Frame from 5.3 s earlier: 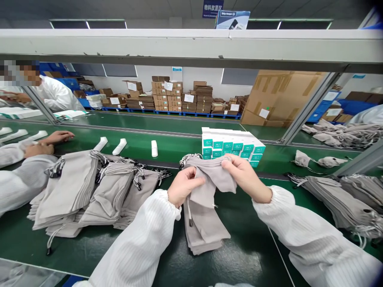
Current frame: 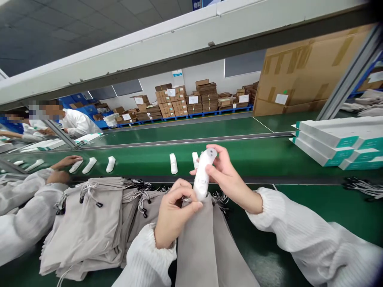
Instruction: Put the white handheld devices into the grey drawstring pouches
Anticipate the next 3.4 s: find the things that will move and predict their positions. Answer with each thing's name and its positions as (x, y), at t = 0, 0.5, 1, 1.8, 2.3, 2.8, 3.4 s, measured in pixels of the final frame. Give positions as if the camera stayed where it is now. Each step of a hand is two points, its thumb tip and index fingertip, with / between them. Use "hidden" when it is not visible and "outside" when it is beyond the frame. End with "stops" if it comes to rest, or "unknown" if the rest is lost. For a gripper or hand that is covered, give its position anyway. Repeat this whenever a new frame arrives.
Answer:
white handheld device: (196, 159) (196, 159) (196, 159) (203, 174) hidden hidden hidden
white handheld device: (174, 163) (174, 163) (174, 163) (174, 163) (174, 163) (174, 163) (209, 159)
grey drawstring pouch: (197, 243) (199, 202) (260, 157) stops
grey drawstring pouch: hidden hidden (217, 235) (213, 243) (203, 210) (259, 158) (259, 158)
left hand: (202, 201)/(195, 204) (168, 181)/(164, 180) (194, 208)/(197, 210) (199, 208)/(194, 214) (173, 187)/(166, 188) (194, 209)/(197, 210) (195, 210)/(194, 209)
right hand: (206, 164)/(205, 149) (224, 157)/(232, 154) (215, 154)/(215, 144) (207, 166)/(210, 143) (215, 168)/(218, 167) (218, 153)/(217, 140) (219, 164)/(215, 149)

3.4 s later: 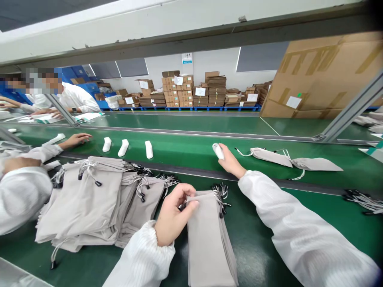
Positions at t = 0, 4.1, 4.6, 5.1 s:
white handheld device: (148, 149) (148, 149) (170, 157) (202, 169)
right hand: (221, 159)/(219, 144) (204, 174)/(202, 175) unknown

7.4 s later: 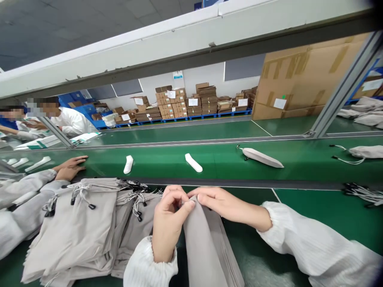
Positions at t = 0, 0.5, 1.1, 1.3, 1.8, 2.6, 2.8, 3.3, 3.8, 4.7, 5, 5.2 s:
white handheld device: (193, 163) (193, 163) (193, 163) (207, 158) (210, 165) hidden hidden hidden hidden hidden hidden hidden
grey drawstring pouch: (202, 239) (204, 240) (242, 156) (245, 149) (245, 149) (245, 149) (245, 149) (267, 147) (237, 182) (228, 207) (234, 201) (249, 164)
grey drawstring pouch: hidden hidden (212, 254) (212, 254) (211, 252) (214, 224) (231, 174) (239, 156) stops
left hand: (193, 201)/(187, 207) (181, 203)/(179, 210) (190, 210)/(194, 205) (190, 209)/(191, 212) (194, 215)/(189, 222) (170, 192)/(164, 191) (189, 200)/(181, 186) (189, 210)/(188, 202) (197, 194)/(197, 169) (193, 197)/(198, 203) (195, 194)/(200, 198) (192, 207)/(195, 199)
right hand: (196, 196)/(192, 202) (201, 195)/(206, 202) (232, 135)/(231, 132) (209, 159)/(208, 145) (215, 172)/(211, 155) (230, 170)/(233, 167) (240, 128)/(245, 126) (259, 148)/(260, 143) (232, 176)/(223, 171) unknown

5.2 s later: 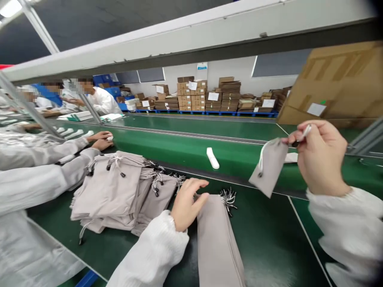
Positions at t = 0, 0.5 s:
white handheld device: (212, 158) (218, 152)
grey drawstring pouch: (269, 166) (266, 157)
left hand: (206, 193)/(210, 186) (200, 198)/(204, 193)
right hand: (302, 126)/(290, 127) (215, 159)/(218, 155)

